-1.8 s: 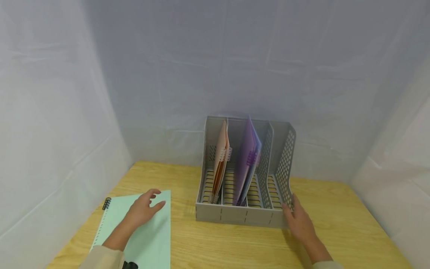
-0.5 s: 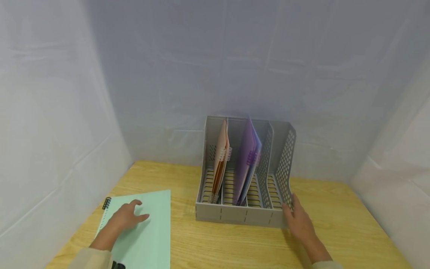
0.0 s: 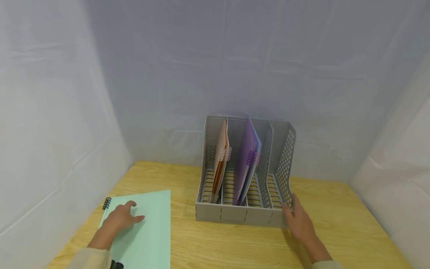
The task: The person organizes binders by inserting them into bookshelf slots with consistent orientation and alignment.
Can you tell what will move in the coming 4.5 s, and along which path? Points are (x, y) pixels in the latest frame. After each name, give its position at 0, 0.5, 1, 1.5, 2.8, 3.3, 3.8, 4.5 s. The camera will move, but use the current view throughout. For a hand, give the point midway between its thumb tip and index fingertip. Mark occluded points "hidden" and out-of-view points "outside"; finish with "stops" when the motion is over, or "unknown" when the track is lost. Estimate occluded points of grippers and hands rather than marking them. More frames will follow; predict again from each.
mint green spiral binder: (134, 235) (134, 235) (134, 235) (134, 235) (140, 234) (141, 228) (142, 226) (144, 223)
left hand: (137, 209) (132, 211) (127, 209) (124, 210) (120, 220) (118, 210) unknown

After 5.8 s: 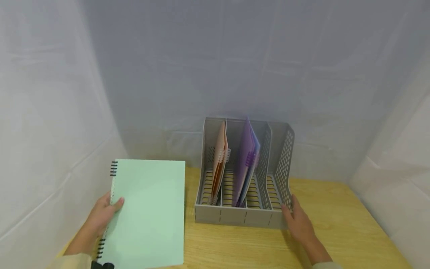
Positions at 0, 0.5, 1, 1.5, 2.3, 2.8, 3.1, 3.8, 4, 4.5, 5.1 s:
mint green spiral binder: (144, 213) (147, 210) (150, 207) (155, 204) (162, 202) (165, 199) (166, 200) (167, 198) (167, 196) (168, 193) (171, 189)
left hand: (121, 190) (122, 189) (125, 186) (129, 183) (136, 181) (139, 180) (139, 180) (139, 178) (139, 177) (140, 175) (142, 173)

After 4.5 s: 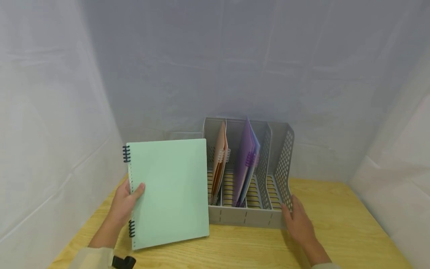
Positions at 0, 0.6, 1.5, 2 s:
mint green spiral binder: (169, 193) (171, 189) (177, 182) (179, 178)
left hand: (140, 175) (142, 173) (147, 170) (149, 169)

